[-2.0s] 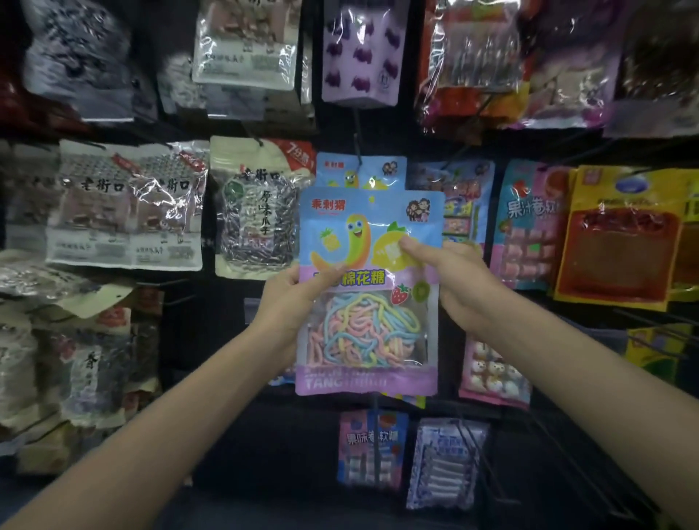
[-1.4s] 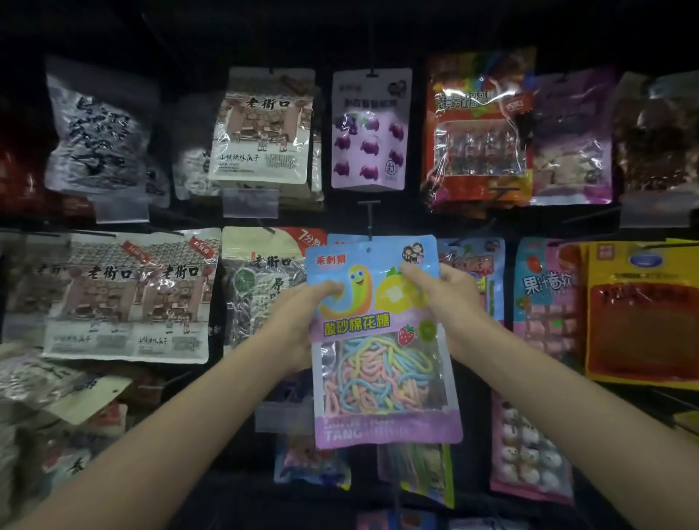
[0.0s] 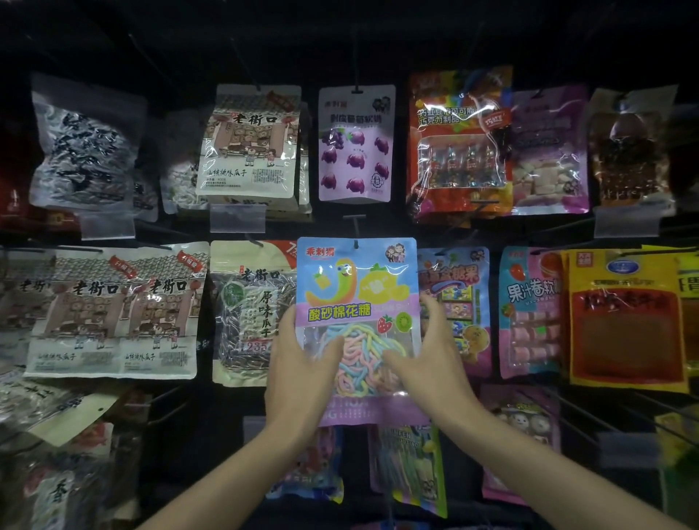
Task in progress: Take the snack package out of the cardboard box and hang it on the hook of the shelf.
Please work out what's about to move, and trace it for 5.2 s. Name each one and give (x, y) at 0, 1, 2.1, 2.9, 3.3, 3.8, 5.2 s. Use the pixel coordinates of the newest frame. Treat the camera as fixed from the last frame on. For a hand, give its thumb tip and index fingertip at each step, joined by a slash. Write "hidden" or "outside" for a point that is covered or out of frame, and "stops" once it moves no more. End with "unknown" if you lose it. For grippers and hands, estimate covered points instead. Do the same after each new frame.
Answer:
blue and pink marshmallow rope bag: (360, 331) (358, 316) (360, 312) (360, 313) (362, 312) (361, 314) hidden
left hand: (344, 333)/(304, 296) (347, 323)/(318, 299) (364, 319)/(310, 300) (361, 360)/(335, 318) (365, 373)/(351, 323) (359, 386)/(347, 325) outside
right hand: (385, 355)/(418, 290) (369, 337)/(403, 301) (355, 335)/(407, 287) (362, 345)/(410, 294) (382, 366)/(372, 339) (386, 362)/(363, 328) outside

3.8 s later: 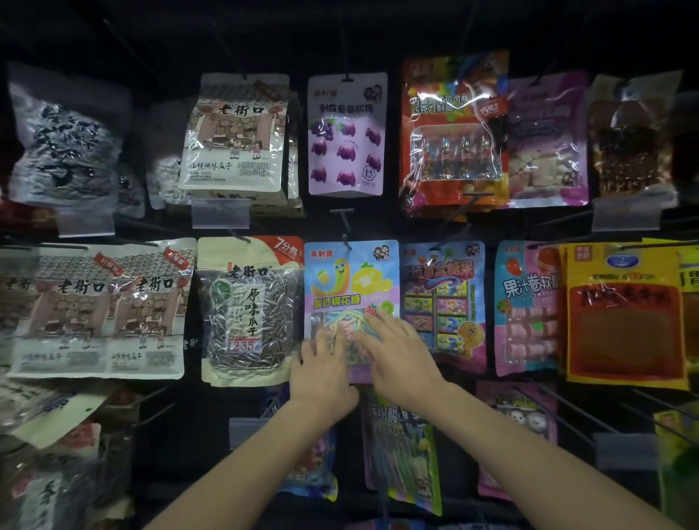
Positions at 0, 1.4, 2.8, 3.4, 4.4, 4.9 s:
blue and pink marshmallow rope bag: (352, 311) hidden hidden hidden (362, 295) (362, 295)
left hand: (350, 385)/(338, 323) outside outside outside outside outside/(223, 524)
right hand: (378, 360)/(354, 326) outside outside outside outside outside

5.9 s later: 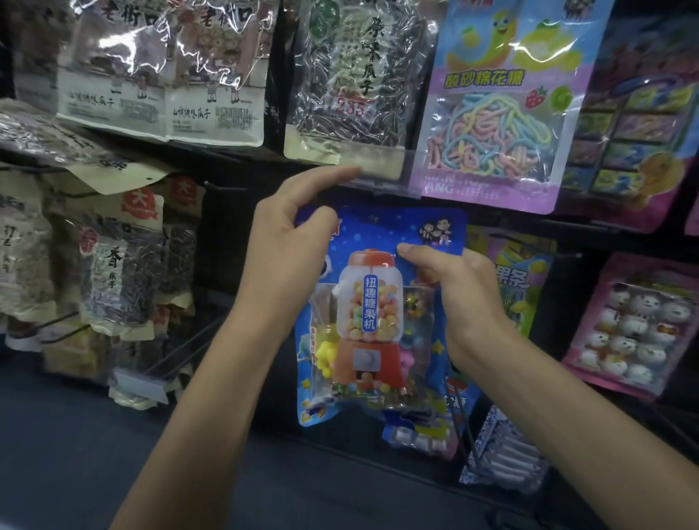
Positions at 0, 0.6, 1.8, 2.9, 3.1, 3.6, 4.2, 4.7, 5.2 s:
blue candy machine toy bag: (374, 314) (366, 315) (363, 284) (370, 273) stops
left hand: (322, 223)/(355, 170) (326, 229)/(360, 177) (360, 304)/(329, 253) (377, 307)/(347, 264) (375, 308)/(347, 262) (369, 329)/(353, 277) (386, 313)/(349, 267) (381, 319)/(346, 275) (380, 324)/(341, 279)
right hand: (398, 248)/(405, 260) (398, 253)/(399, 263) (388, 276)/(407, 282) (406, 307)/(405, 264) (405, 315)/(398, 271) (403, 326)/(393, 276) (387, 282)/(403, 288) (387, 288)/(402, 296) (388, 293)/(407, 293)

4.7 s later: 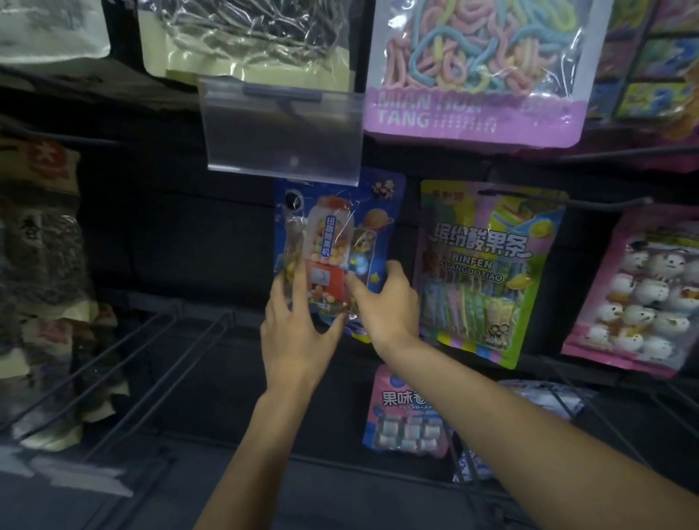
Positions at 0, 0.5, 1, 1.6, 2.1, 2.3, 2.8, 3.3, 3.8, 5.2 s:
blue candy machine toy bag: (333, 251) (331, 254) (327, 253) (322, 264) stops
left hand: (346, 312)/(296, 259) (346, 318)/(289, 265) (355, 356)/(301, 290) outside outside outside outside outside outside outside
right hand: (351, 271)/(370, 280) (352, 278)/(377, 276) (367, 331)/(407, 278) outside outside outside outside unknown

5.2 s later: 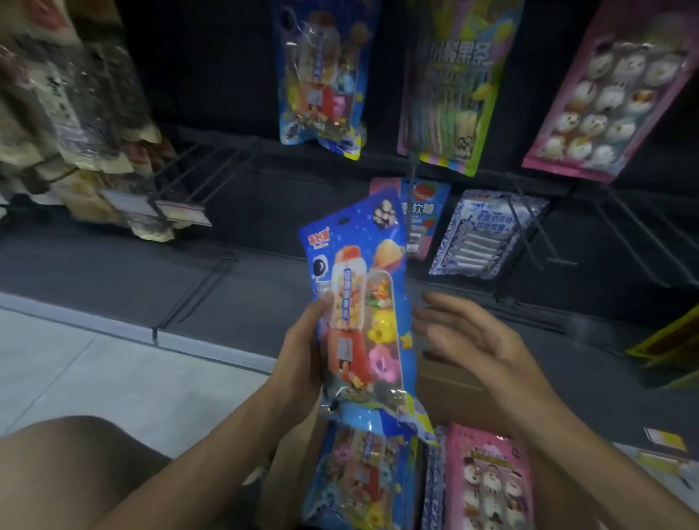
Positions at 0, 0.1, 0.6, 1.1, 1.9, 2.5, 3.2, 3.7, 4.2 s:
blue candy machine toy bag: (363, 311) (328, 291) (254, 242) (290, 165) (267, 100) (275, 95) (267, 70) (278, 73) (297, 74)
left hand: (333, 299)/(360, 304) (308, 284)/(342, 294) (236, 233)/(259, 239) (266, 144)/(258, 146) outside outside (183, 3)/outside (267, 79)/(227, 46) (304, 101)/(236, 44)
right hand: (427, 332)/(427, 297) (407, 306)/(403, 275) (269, 183)/(280, 162) (324, 103)/(330, 110) (296, 18)/(301, 31) (305, 2)/(314, 28) (310, 23)/(316, 31) (308, 81)/(339, 48) (323, 78)/(375, 37)

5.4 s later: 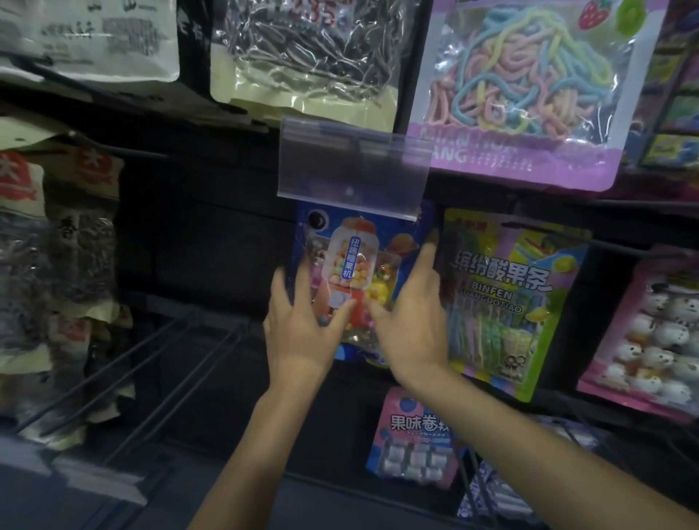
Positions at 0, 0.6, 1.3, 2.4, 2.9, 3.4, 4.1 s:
blue candy machine toy bag: (355, 279) (353, 275) (351, 273) (340, 284) (340, 284) (340, 284) hidden
left hand: (353, 299)/(304, 260) (336, 328)/(332, 286) (343, 378)/(332, 312) outside/(469, 421) outside outside outside
right hand: (368, 294)/(426, 233) (386, 337)/(379, 267) (364, 371)/(365, 294) (557, 525)/(562, 385) outside outside unknown

